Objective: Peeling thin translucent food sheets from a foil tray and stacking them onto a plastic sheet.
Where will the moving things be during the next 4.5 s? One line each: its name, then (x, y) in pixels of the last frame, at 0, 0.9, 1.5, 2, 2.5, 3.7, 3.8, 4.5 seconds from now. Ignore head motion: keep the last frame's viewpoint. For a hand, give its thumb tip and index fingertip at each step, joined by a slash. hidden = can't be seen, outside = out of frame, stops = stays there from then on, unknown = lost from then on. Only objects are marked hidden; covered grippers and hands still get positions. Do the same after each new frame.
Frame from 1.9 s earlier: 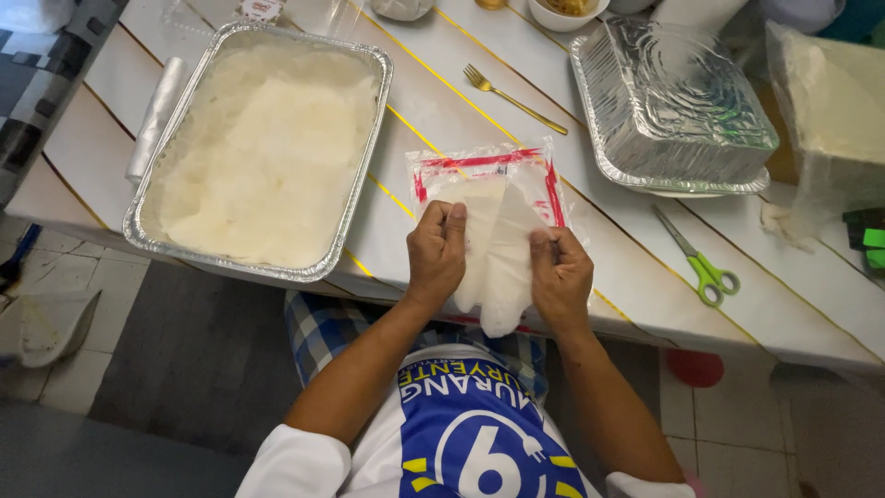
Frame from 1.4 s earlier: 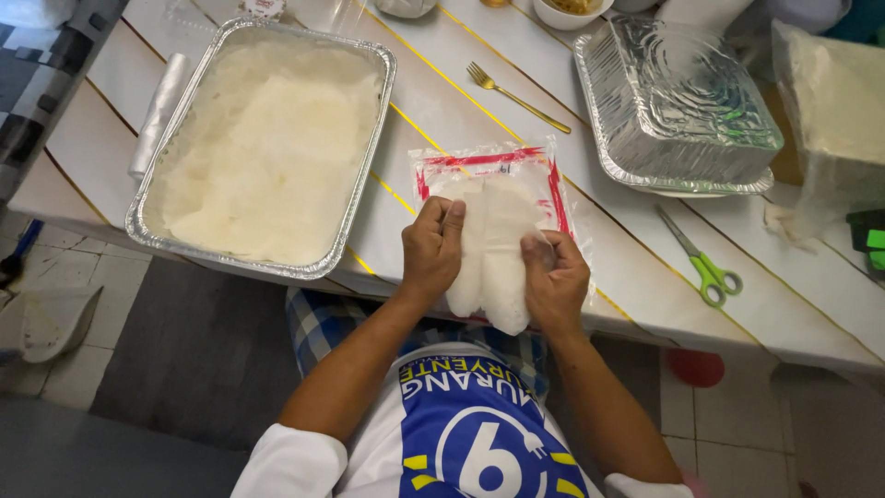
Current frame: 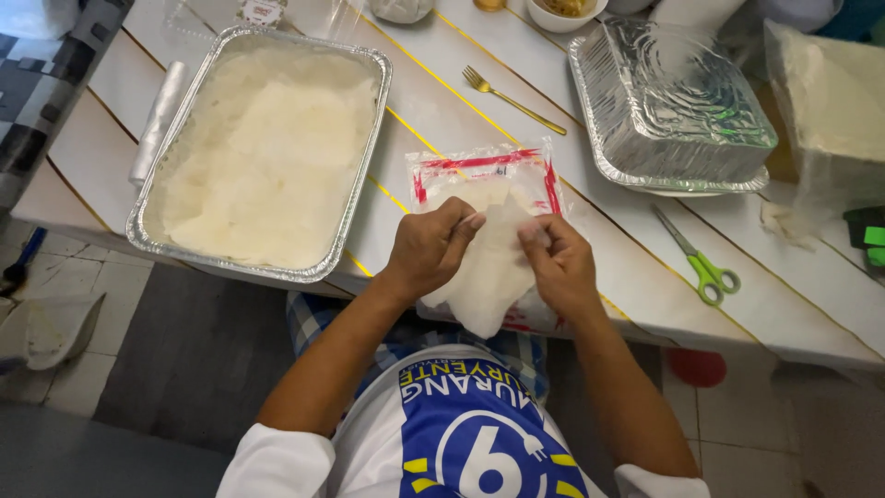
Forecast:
left hand: (480, 215)/(471, 229) (471, 220)/(463, 238) (461, 217)/(456, 238) (475, 222)/(464, 231) (491, 225)/(488, 228) (448, 212)/(448, 229) (446, 211)/(447, 229) (468, 222)/(456, 229)
right hand: (524, 231)/(521, 232) (524, 230)/(522, 242) (533, 230)/(528, 240) (531, 234)/(527, 244) (509, 252)/(528, 234) (522, 231)/(522, 243) (522, 231)/(522, 243) (529, 224)/(532, 235)

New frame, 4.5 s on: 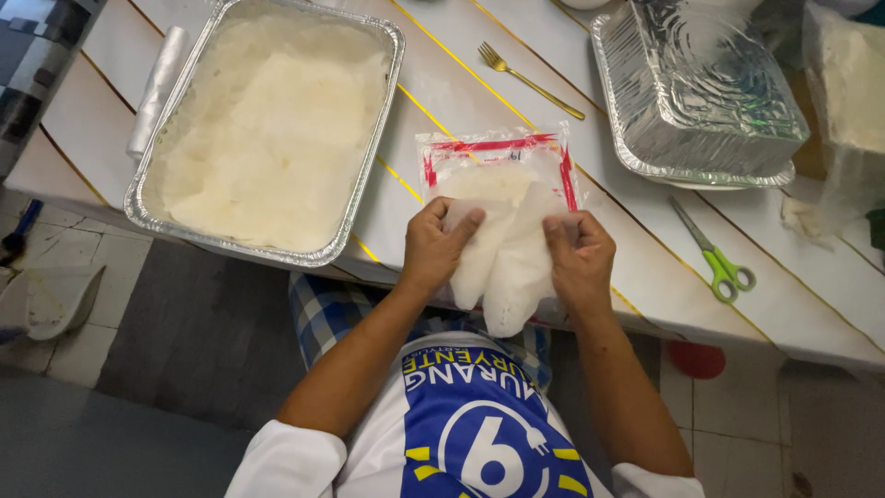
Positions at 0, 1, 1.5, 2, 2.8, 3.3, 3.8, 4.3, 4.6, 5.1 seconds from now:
thin translucent round wrapper: (473, 255) (482, 253) (477, 257) (472, 261) (464, 260) (454, 259) (439, 262) (353, 212) (139, 128) (130, 101)
thin translucent round wrapper: (524, 263) (527, 265) (531, 268) (537, 268) (544, 266) (546, 266) (552, 269) (554, 269) (546, 258) (534, 251)
left hand: (483, 210)/(469, 217) (497, 224)/(487, 235) (483, 222)/(474, 237) (470, 222)/(465, 235) (460, 220)/(454, 228) (453, 220)/(445, 228) (450, 237)/(443, 234) (336, 173)/(325, 165) (108, 97)/(101, 106) (101, 45)/(115, 78)
right hand: (547, 215)/(549, 226) (548, 238)/(554, 221) (523, 246)/(543, 233) (537, 247)/(557, 238) (553, 250)/(580, 226) (560, 253)/(589, 222) (563, 254)/(587, 223) (565, 244)/(578, 214) (557, 237)/(570, 207) (539, 232)/(550, 202)

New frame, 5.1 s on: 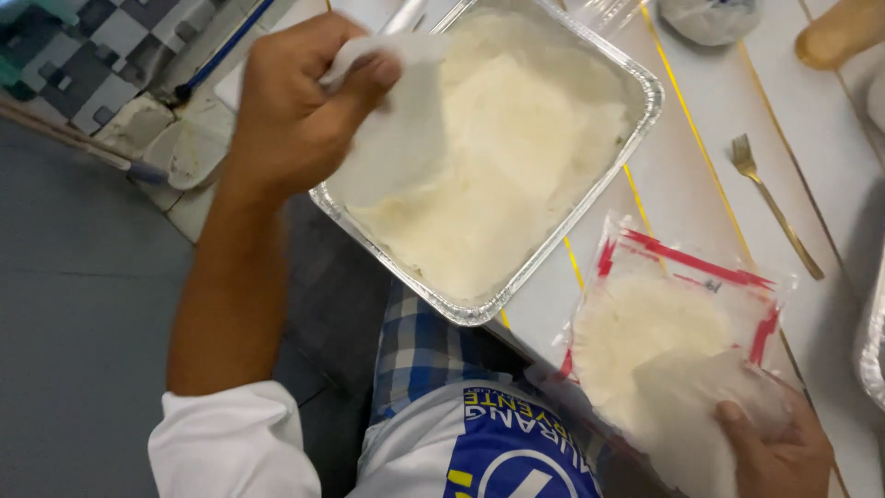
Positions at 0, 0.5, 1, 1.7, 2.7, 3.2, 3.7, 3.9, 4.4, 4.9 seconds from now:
thin translucent round wrapper: (390, 122) (508, 71) (479, 149) (440, 183) (446, 188) hidden hidden hidden hidden hidden
thin translucent round wrapper: (698, 415) (684, 400) (682, 401) (672, 412) (669, 398) (476, 219) (447, 183) (437, 174) (443, 164) hidden
left hand: (400, 60)/(386, 89) outside (459, 104)/(453, 89) (376, 154)/(353, 157) (388, 125)/(371, 124) (450, 204)/(453, 144) (398, 138)/(398, 98) (392, 110)/(389, 81) (391, 86)/(381, 60) (376, 98)/(350, 72)
right hand: (720, 403)/(749, 372) (684, 387)/(701, 359) (684, 393)/(701, 367) (696, 414)/(716, 374) (691, 406)/(673, 361) (491, 192)/(465, 145) (449, 130)/(443, 111) (460, 132)/(454, 98) (494, 73)/(519, 60) (674, 222)/(698, 187)

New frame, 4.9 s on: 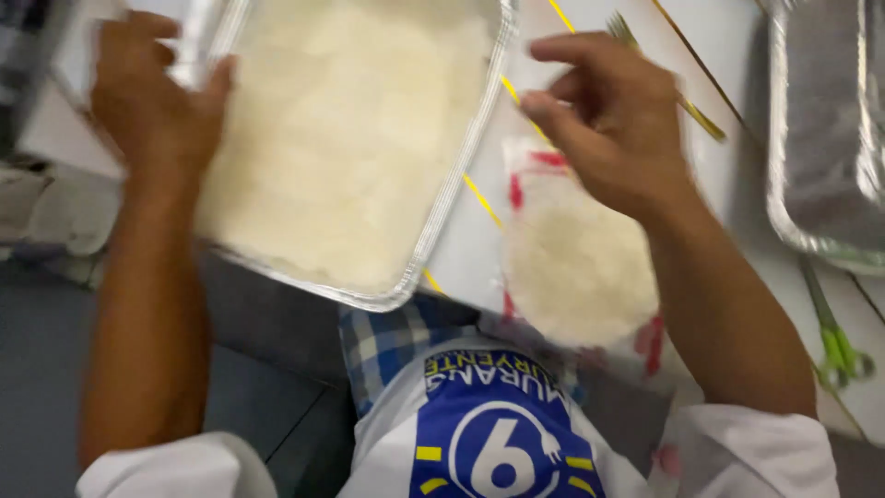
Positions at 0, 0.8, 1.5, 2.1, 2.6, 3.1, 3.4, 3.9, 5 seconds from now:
stack of pale round wrappers: (581, 266) (612, 262) (615, 255) (615, 256) (615, 254) (615, 256) (615, 256) (614, 254) (609, 252)
left hand: (227, 66)/(179, 41) (553, 359)/(553, 339) (573, 297)/(561, 270) (562, 290)/(553, 264) (567, 291)/(555, 269) (579, 285)/(560, 269) (580, 284)/(561, 270) (578, 286)/(561, 271) (560, 292)/(544, 270)
right hand: (524, 99)/(535, 56) (595, 337)/(600, 324) (612, 333)/(619, 321) (583, 328)/(595, 303) (583, 313)/(588, 299) (588, 302)/(588, 296) (598, 294)/(589, 292) (595, 291)/(597, 271) (586, 286)/(593, 267)

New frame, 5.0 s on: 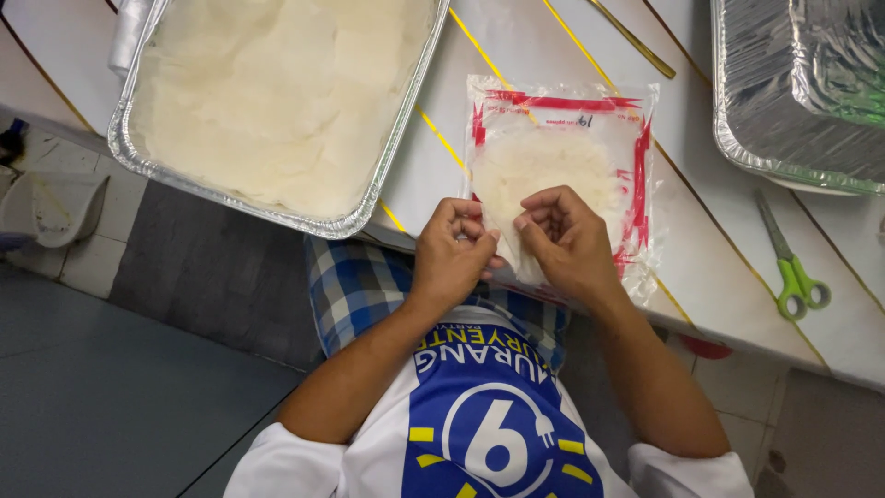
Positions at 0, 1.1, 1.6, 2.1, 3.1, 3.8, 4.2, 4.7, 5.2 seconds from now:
stack of pale round wrappers: (545, 194) (549, 198) (545, 199) (554, 204) (581, 196) stops
clear plastic bag with red border: (559, 194) (559, 194) (559, 194) (561, 204) (581, 196) stops
left hand: (495, 233)/(481, 215) (493, 239)/(480, 204) (491, 238)/(473, 187) (522, 249)/(517, 250) (577, 256)/(572, 252) (593, 245)/(585, 241) (592, 235)/(582, 233) stops
right hand: (520, 225)/(526, 206) (518, 252)/(516, 222) (522, 255)/(511, 225) (541, 268)/(548, 254) (583, 265)/(611, 245) (586, 253)/(588, 253) (590, 256)/(588, 266) (596, 243)/(598, 253) (605, 243)/(603, 264)

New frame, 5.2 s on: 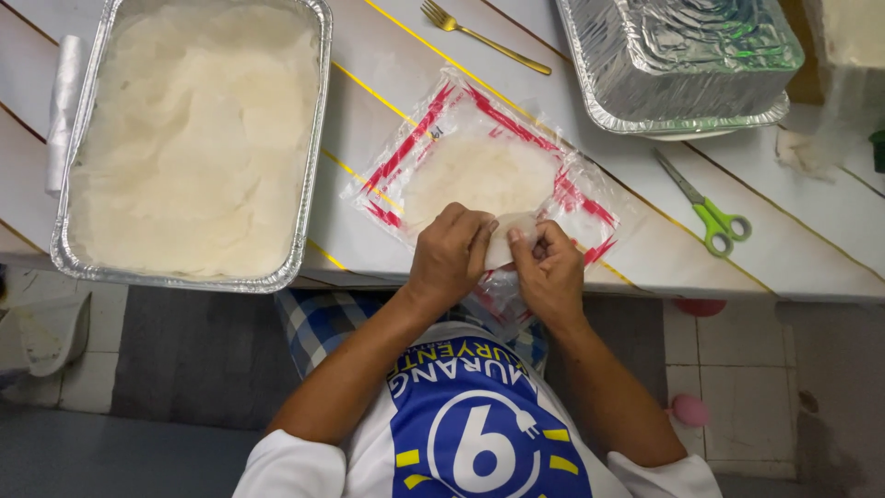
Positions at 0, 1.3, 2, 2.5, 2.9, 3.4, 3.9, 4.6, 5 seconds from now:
left hand: (493, 224)/(491, 224) (497, 229)/(496, 224) (502, 239)/(497, 235) (506, 237)/(497, 234) (510, 223)/(504, 220) (513, 219)/(504, 218) (507, 222)/(498, 225) (496, 206)/(487, 219) (503, 211)/(490, 224)
right hand: (517, 231)/(523, 251) (525, 225)/(526, 228) (530, 225)/(530, 226) (534, 223)/(526, 231) (535, 220)/(528, 230) (532, 222)/(526, 235) (530, 214)/(522, 222) (523, 218)/(517, 232) (521, 213)/(517, 224)

